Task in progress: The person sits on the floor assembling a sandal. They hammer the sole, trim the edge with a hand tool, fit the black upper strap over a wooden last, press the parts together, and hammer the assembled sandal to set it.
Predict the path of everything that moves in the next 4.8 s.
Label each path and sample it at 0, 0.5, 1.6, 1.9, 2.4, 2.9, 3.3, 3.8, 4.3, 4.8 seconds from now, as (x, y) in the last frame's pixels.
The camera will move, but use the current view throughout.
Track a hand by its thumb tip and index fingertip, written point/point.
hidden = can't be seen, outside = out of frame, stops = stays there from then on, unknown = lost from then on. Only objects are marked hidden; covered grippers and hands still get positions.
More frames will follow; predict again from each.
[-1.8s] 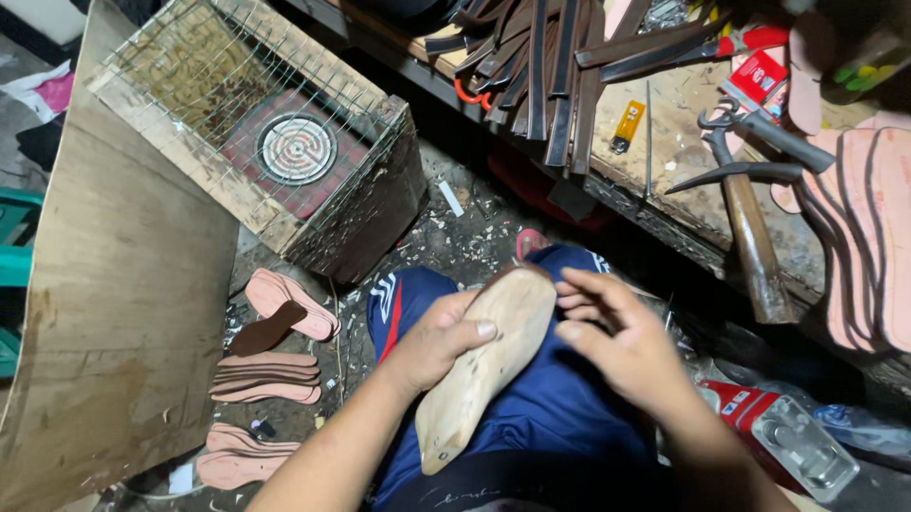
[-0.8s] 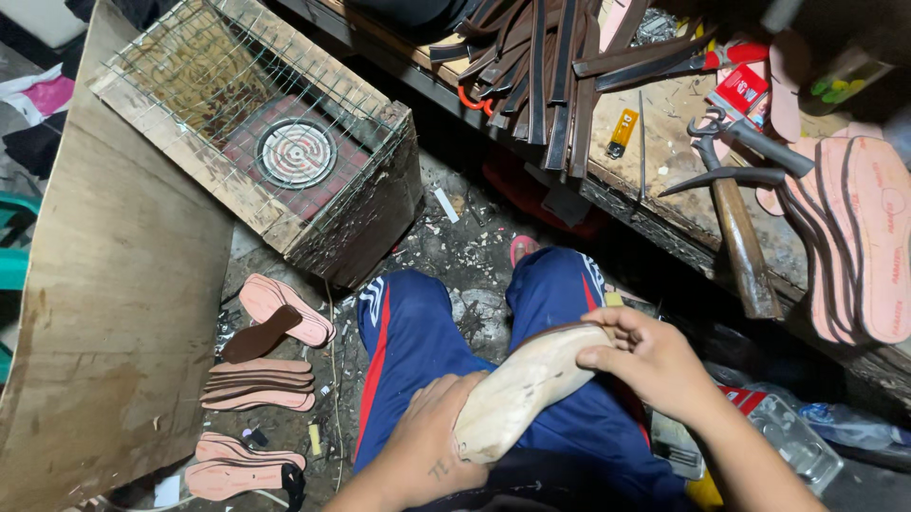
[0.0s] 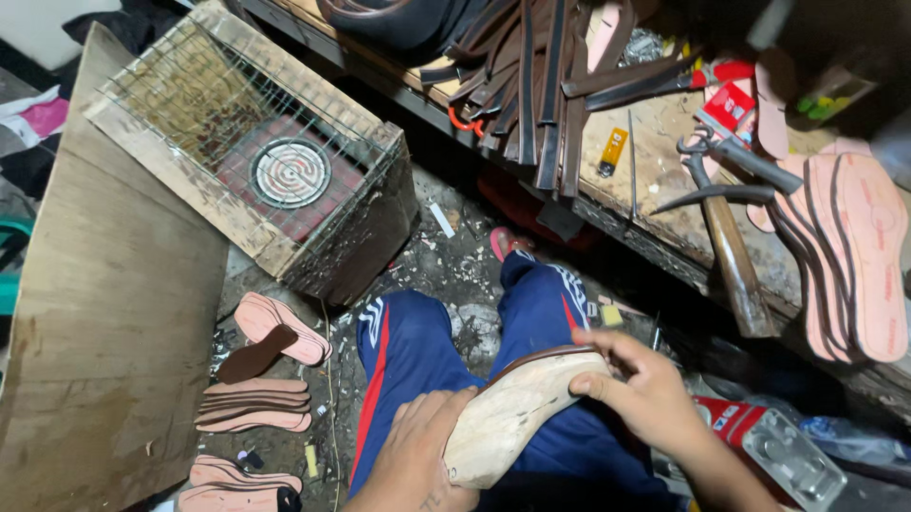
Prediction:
wooden shoe last: (521, 410) (499, 370) (482, 370) stops
bunch of black shoe uppers: (387, 17) (387, 17) (387, 17) (406, 29) (371, 10) (365, 17) (384, 14) (349, 16) (336, 71) (486, 264)
left hand: (467, 468)/(473, 388) (453, 386)/(449, 351) (331, 4)/(342, 22) outside/(361, 25) (314, 17)/(337, 22) (321, 34)/(340, 44) outside/(361, 30) (309, 32)/(337, 33) (298, 141)/(327, 130) (375, 272)/(403, 257)
right hand: (578, 385)/(576, 346) (552, 369)/(562, 329) (601, 334)/(587, 344) (595, 334)/(583, 344) (600, 342)/(592, 346) (594, 336)/(586, 346) (598, 346)/(592, 348) (598, 344)/(591, 348) (588, 323)/(581, 330) (620, 243)/(580, 228)

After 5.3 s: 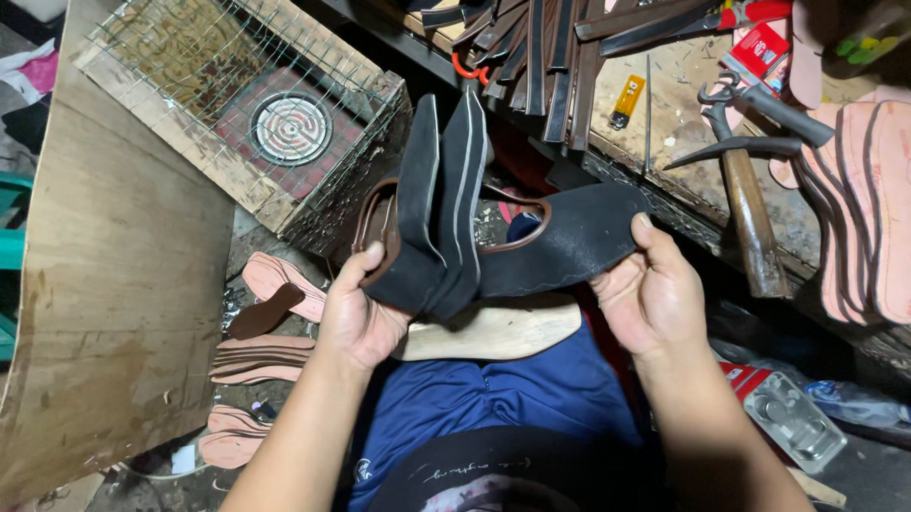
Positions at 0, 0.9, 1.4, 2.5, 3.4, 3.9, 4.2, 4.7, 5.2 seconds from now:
bunch of black shoe uppers: (477, 235) (401, 230) (463, 371) (283, 210) (456, 263) (360, 184) (159, 70) outside outside
black shoe upper with brown trim: hidden hidden hidden (383, 304) (440, 390) (456, 305) (647, 277) (693, 276) (658, 273)
left hand: (378, 248)/(406, 228) (352, 263)/(385, 238) (425, 401)/(465, 353) (277, 271)/(272, 245) (391, 302)/(403, 250) (305, 230)/(324, 185) (114, 119)/(126, 67) outside outside
right hand: (645, 216)/(610, 202) (732, 252)/(722, 216) (629, 300)/(611, 279) unknown

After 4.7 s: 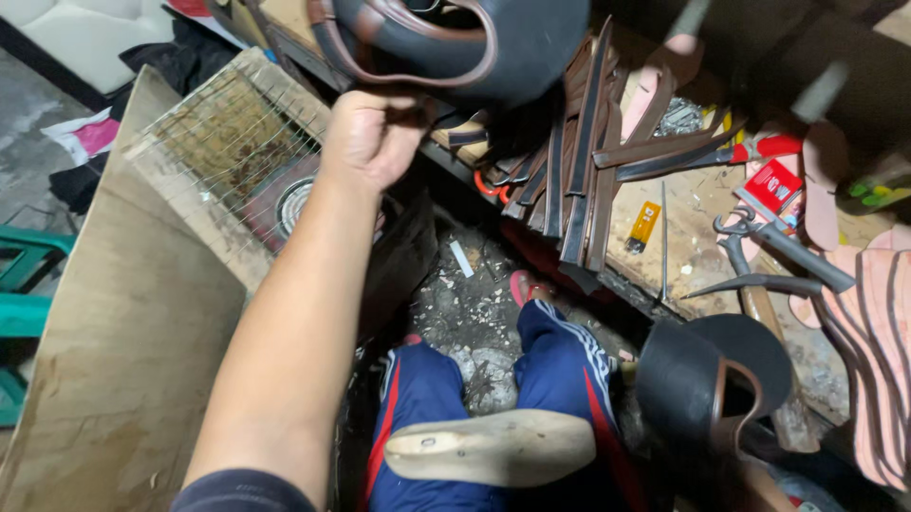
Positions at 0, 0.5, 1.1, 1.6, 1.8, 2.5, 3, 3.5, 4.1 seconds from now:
bunch of black shoe uppers: (455, 40) (431, 45) (442, 65) stops
black shoe upper with brown trim: (712, 384) (675, 382) (620, 321) (517, 354) (525, 387) (198, 326) (288, 235) (305, 232) (280, 226)
left hand: (408, 91)/(408, 58) (441, 70)/(446, 84) (461, 223)/(462, 218) (459, 459)/(430, 364) (447, 478)/(419, 382) (186, 342)/(178, 340) (264, 259)/(259, 253) (284, 260)/(258, 261) (281, 257)/(252, 267)
right hand: (722, 470)/(710, 453) (665, 484)/(667, 461) (579, 436)/(584, 403) (642, 394)/(692, 327) (640, 397)/(639, 356) (614, 445)/(629, 435) (602, 417)/(610, 399) stops

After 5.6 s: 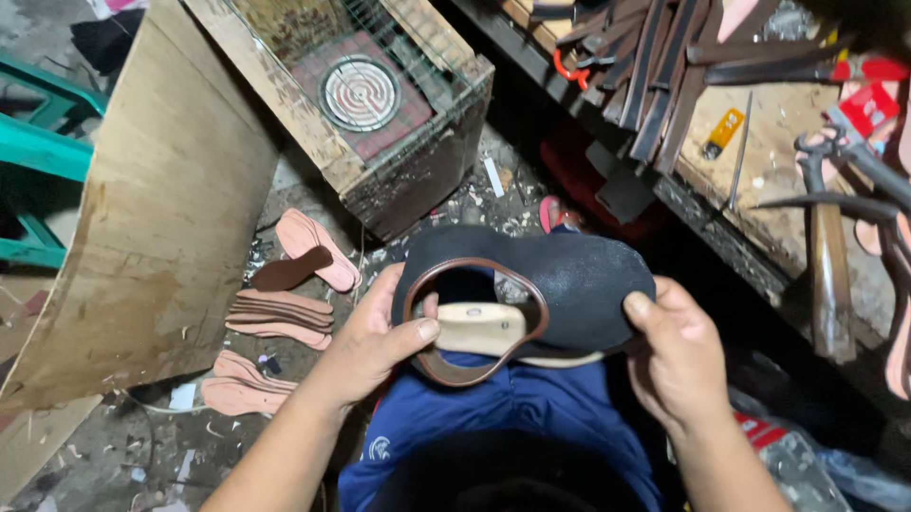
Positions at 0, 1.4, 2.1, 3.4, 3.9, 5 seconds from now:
wooden shoe last: (487, 329) (542, 306) (551, 286) (570, 347) (551, 384) (455, 269)
black shoe upper with brown trim: (527, 296) (570, 300) (574, 295) (606, 311) (559, 326) (457, 262)
left hand: (432, 329)/(436, 271) (459, 285)/(462, 275) (477, 259)/(479, 258) (497, 355)/(518, 315) (588, 256)/(577, 233) (403, 178)/(410, 180)
right hand: (635, 301)/(622, 287) (676, 305)/(677, 306) (667, 298)/(671, 299) (696, 255)/(694, 254) (579, 199)/(578, 199) (537, 324)/(529, 317)

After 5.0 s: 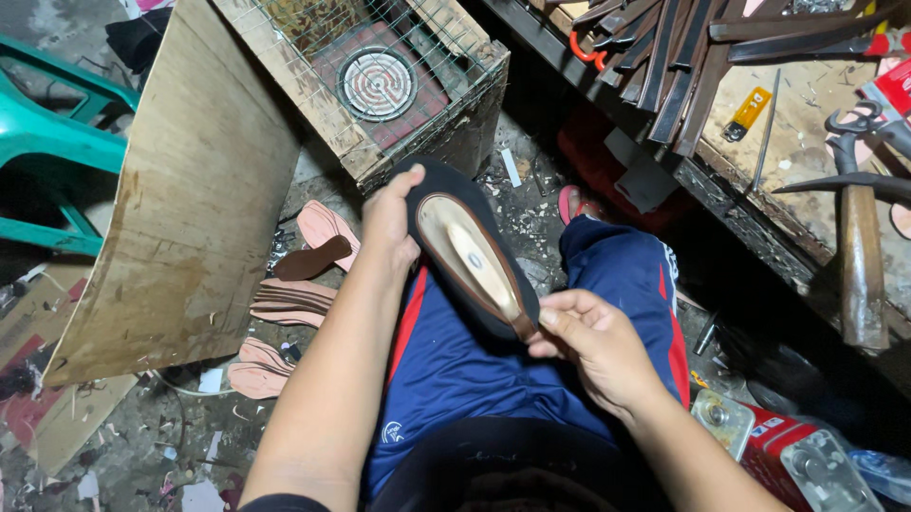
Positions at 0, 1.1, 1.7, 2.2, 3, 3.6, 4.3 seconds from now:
wooden shoe last: (470, 256) (578, 270) (564, 311) (576, 318) (484, 231) (487, 227) (510, 267)
black shoe upper with brown trim: (473, 249) (595, 256) (579, 309) (587, 315) (490, 219) (493, 217) (500, 286)
metal pincers with grey handles: (875, 135) (875, 135) (875, 135) (875, 135) (873, 136) outside (666, 370)
left hand: (419, 166)/(426, 169) (589, 313)/(556, 230) (587, 293)/(594, 262) (597, 306)/(607, 273) (486, 212)/(493, 166) (492, 218)/(496, 172) (584, 343)/(625, 295)
right hand: (552, 310)/(544, 303) (614, 264)/(651, 196) (627, 256)/(612, 245) (620, 244)/(614, 246) (861, 145)/(908, 139) (901, 135)/(908, 118) (655, 418)/(651, 396)

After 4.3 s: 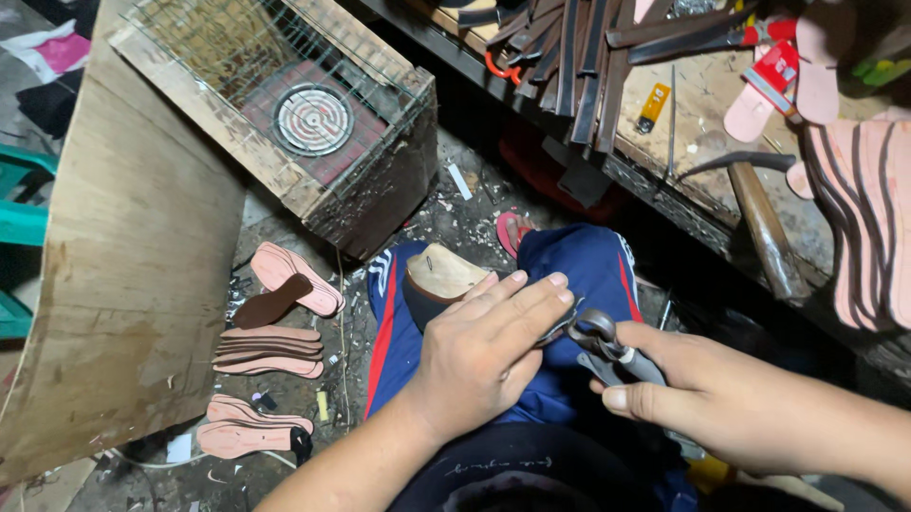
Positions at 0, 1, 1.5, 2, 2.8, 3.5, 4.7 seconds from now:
wooden shoe last: (455, 282) (444, 249) (416, 230) (421, 253) (401, 258) (417, 254) (528, 297)
black shoe upper with brown trim: (448, 302) (444, 218) (408, 192) (413, 213) (392, 229) (407, 224) (533, 315)
metal pincers with grey handles: (615, 356) (480, 233) (420, 215) (427, 248) (504, 330) (610, 414) (610, 414)
wooden-handled hammer: (762, 220) (762, 220) (762, 220) (762, 220) (762, 220) (762, 220) (749, 235)
left hand: (536, 343)/(563, 292) (445, 235)/(445, 189) (394, 199)/(400, 174) (400, 223)/(403, 179) (375, 232)/(361, 199) (400, 225)/(389, 188) (561, 288)/(557, 267)
right hand: (613, 402)/(609, 381) (502, 278)/(519, 244) (437, 245)/(451, 213) (463, 291)/(475, 259) (528, 357)/(520, 312) (640, 374)/(650, 330) (722, 280)/(758, 257)

